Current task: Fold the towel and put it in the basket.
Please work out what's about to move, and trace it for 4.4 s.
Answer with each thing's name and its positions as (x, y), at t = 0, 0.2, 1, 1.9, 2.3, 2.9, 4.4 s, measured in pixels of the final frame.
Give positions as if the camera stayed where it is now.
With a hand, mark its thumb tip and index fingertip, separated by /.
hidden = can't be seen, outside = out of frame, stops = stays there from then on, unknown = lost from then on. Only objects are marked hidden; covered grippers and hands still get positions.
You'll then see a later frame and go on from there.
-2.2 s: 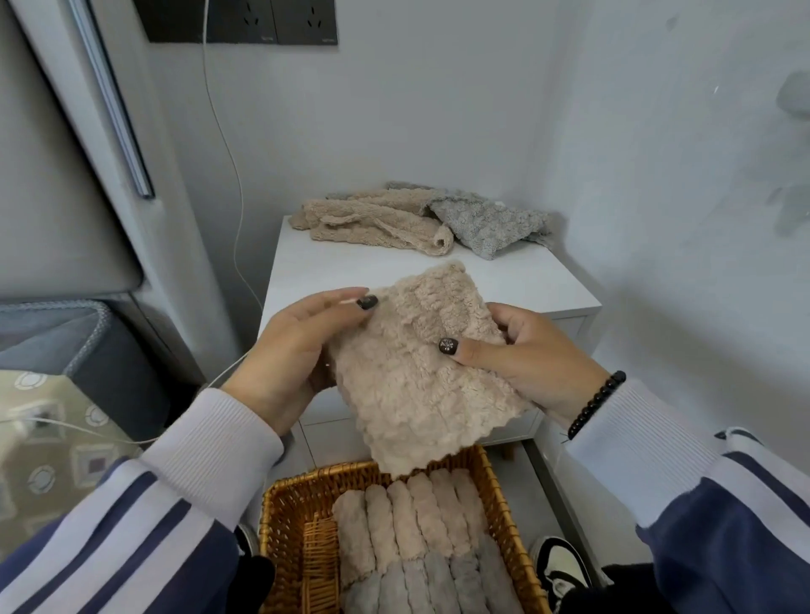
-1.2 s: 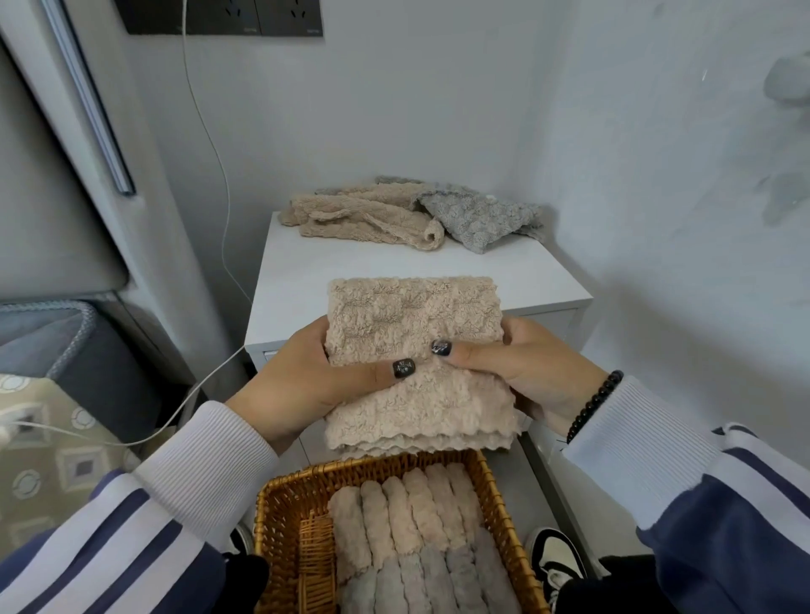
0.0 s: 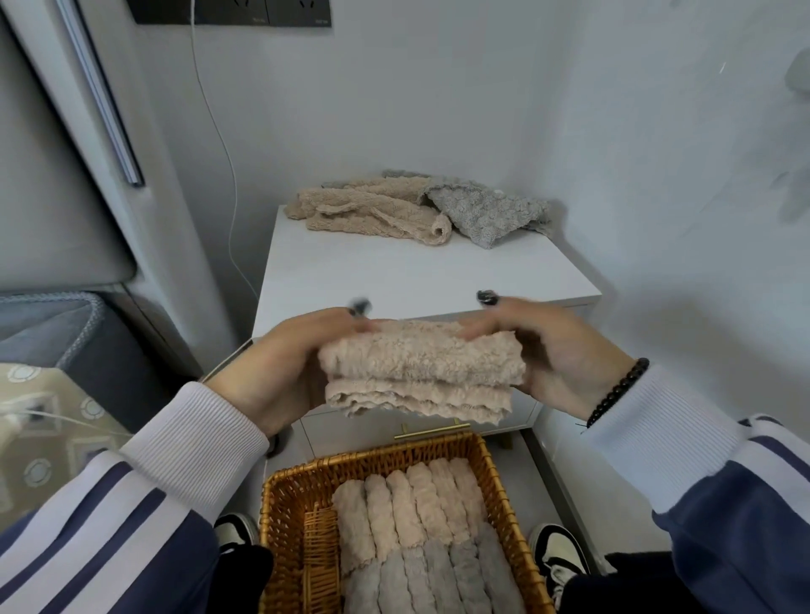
beige textured towel: (421, 368) (409, 389) (356, 450) (317, 519) (314, 524) (323, 524) (336, 532)
left hand: (367, 334)/(380, 343) (373, 411)/(380, 348) (297, 424)/(297, 425) (319, 506)/(306, 513) (308, 512)/(309, 526) (324, 501)/(316, 518) (342, 498)/(343, 504)
right hand: (465, 329)/(462, 346) (431, 403)/(437, 359) (377, 468)/(381, 444) (315, 571)/(311, 529) (314, 565)/(314, 519) (306, 557)/(328, 503) (354, 535)/(366, 534)

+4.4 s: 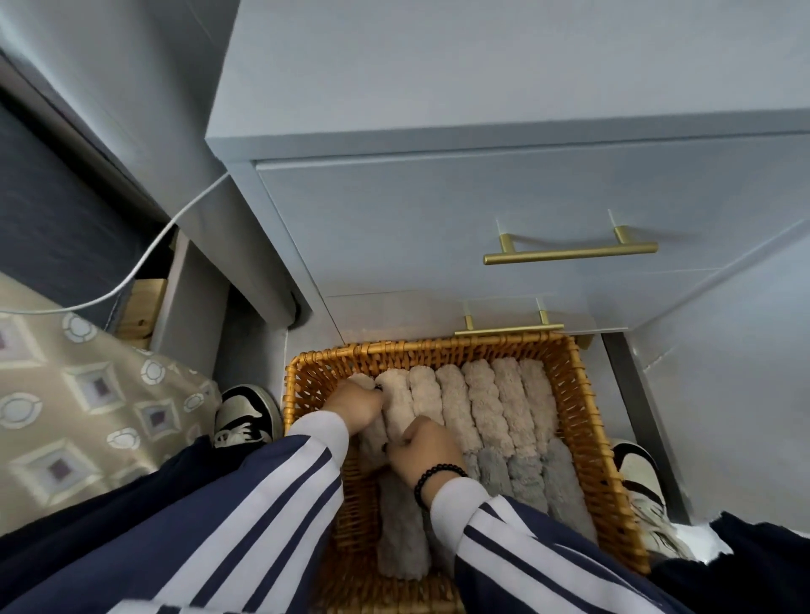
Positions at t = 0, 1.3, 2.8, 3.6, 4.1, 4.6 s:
beige textured towel: (370, 430) (359, 384) stops
beige textured towel: outside outside outside (539, 158) (554, 236) (554, 160)
left hand: (377, 395)/(377, 398) (535, 107)/(545, 155) outside unknown
right hand: (392, 439)/(405, 436) (678, 191)/(653, 208) unknown

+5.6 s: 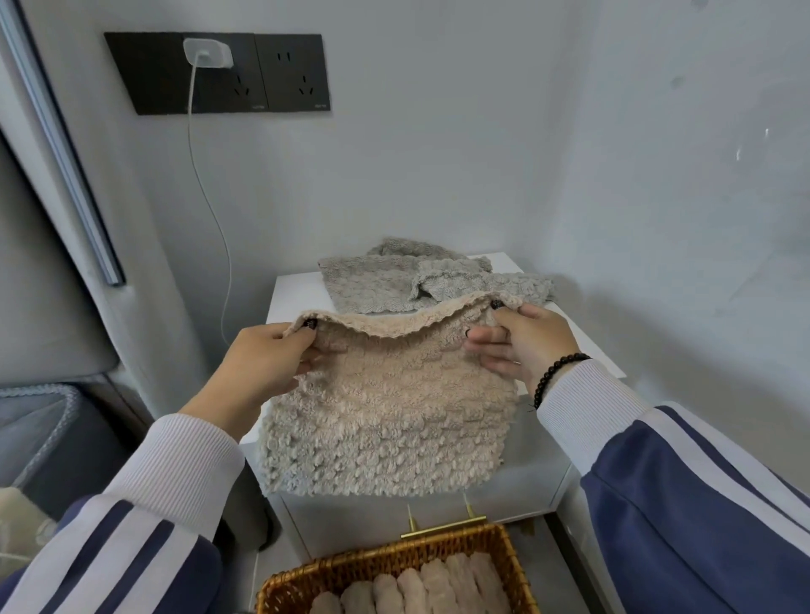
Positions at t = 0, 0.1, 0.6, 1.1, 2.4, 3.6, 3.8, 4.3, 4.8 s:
beige textured towel: (390, 403) (389, 401) (394, 377) (394, 350) (391, 371) stops
left hand: (311, 327)/(322, 343) (312, 324)/(322, 337) (308, 309)/(321, 312) (309, 296)/(318, 296) (294, 378)/(291, 347) (362, 331)/(365, 338) (371, 347)/(364, 334) (372, 349)/(348, 321) (334, 350)/(311, 330)
right hand: (492, 310)/(500, 301) (492, 304)/(494, 300) (472, 287)/(467, 294) (470, 280)/(473, 300) (491, 389)/(480, 360) (416, 339)/(402, 332) (404, 364)/(382, 334) (409, 356)/(430, 321) (442, 356)/(466, 333)

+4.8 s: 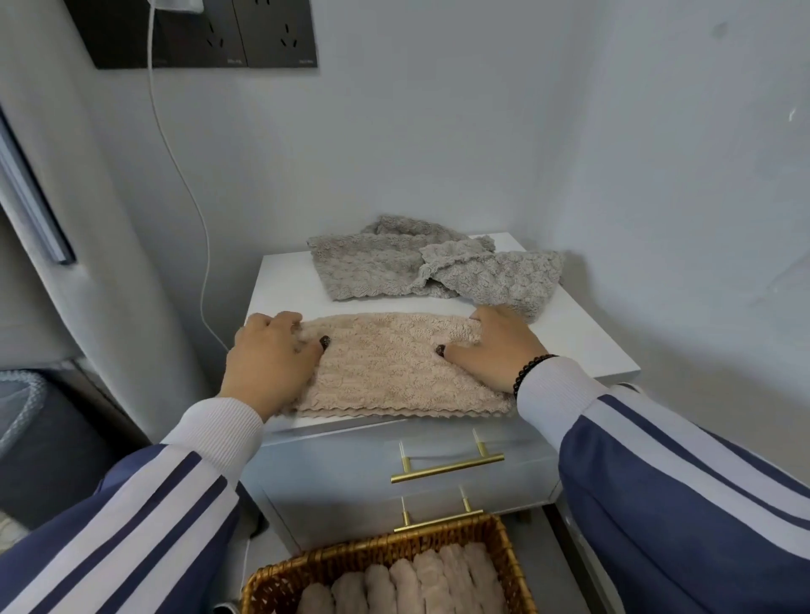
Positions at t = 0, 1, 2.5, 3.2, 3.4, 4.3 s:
beige textured towel: (386, 363) (398, 455) (391, 478) (454, 608) (459, 576) (483, 529)
left hand: (321, 337)/(297, 314) (266, 411)/(291, 410) (350, 427)/(367, 408) outside/(439, 544) (419, 530)/(429, 509) (461, 543)/(447, 489)
right hand: (440, 345)/(467, 319) (494, 407)/(503, 396) (446, 458)/(458, 368) (492, 554)/(468, 496) (498, 518)/(485, 448) (519, 538)/(488, 473)

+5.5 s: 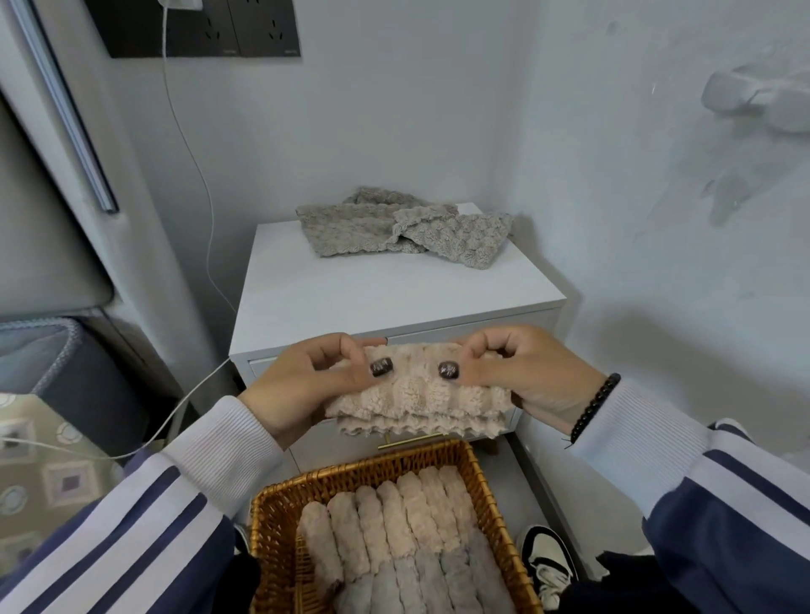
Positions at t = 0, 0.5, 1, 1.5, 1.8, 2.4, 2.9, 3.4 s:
beige textured towel: (420, 389) (405, 378) (386, 386) (357, 396) (323, 429) (274, 487) (282, 559) (295, 577)
left hand: (391, 391)/(368, 375) (384, 423)/(395, 374) (364, 397)/(364, 371) (321, 390)/(308, 395) (300, 398)/(317, 433) (300, 438)/(288, 445) (284, 511)/(265, 527) (297, 534)/(269, 567)
right hand: (432, 383)/(455, 376) (433, 396)/(425, 352) (421, 381)/(410, 348) (369, 411)/(378, 367) (326, 459)/(327, 409) (299, 527)/(282, 479) (294, 605)/(287, 540) (327, 594)/(307, 564)

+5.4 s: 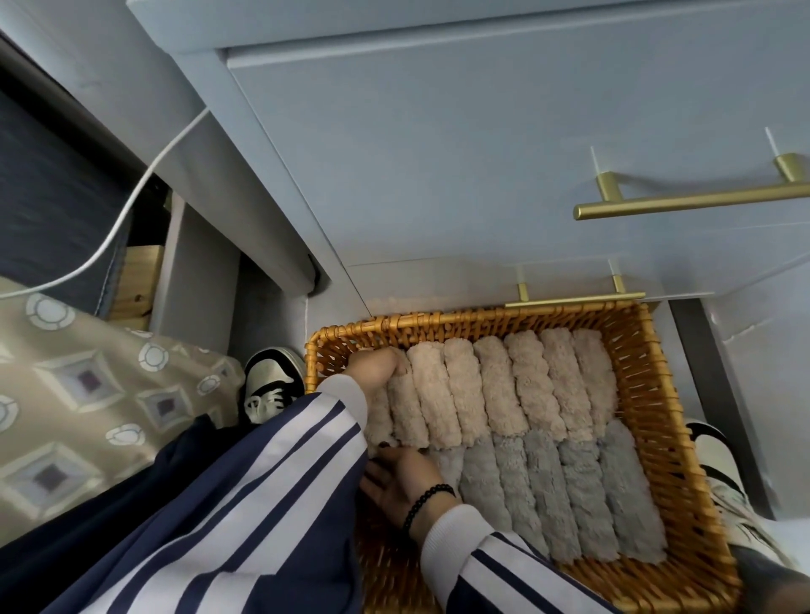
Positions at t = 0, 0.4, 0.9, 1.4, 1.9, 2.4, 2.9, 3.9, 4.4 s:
beige textured towel: (377, 415) (377, 429) stops
left hand: (400, 374)/(402, 369) (386, 358)/(376, 361) unknown
right hand: (372, 460)/(369, 442) (396, 462)/(388, 452) unknown

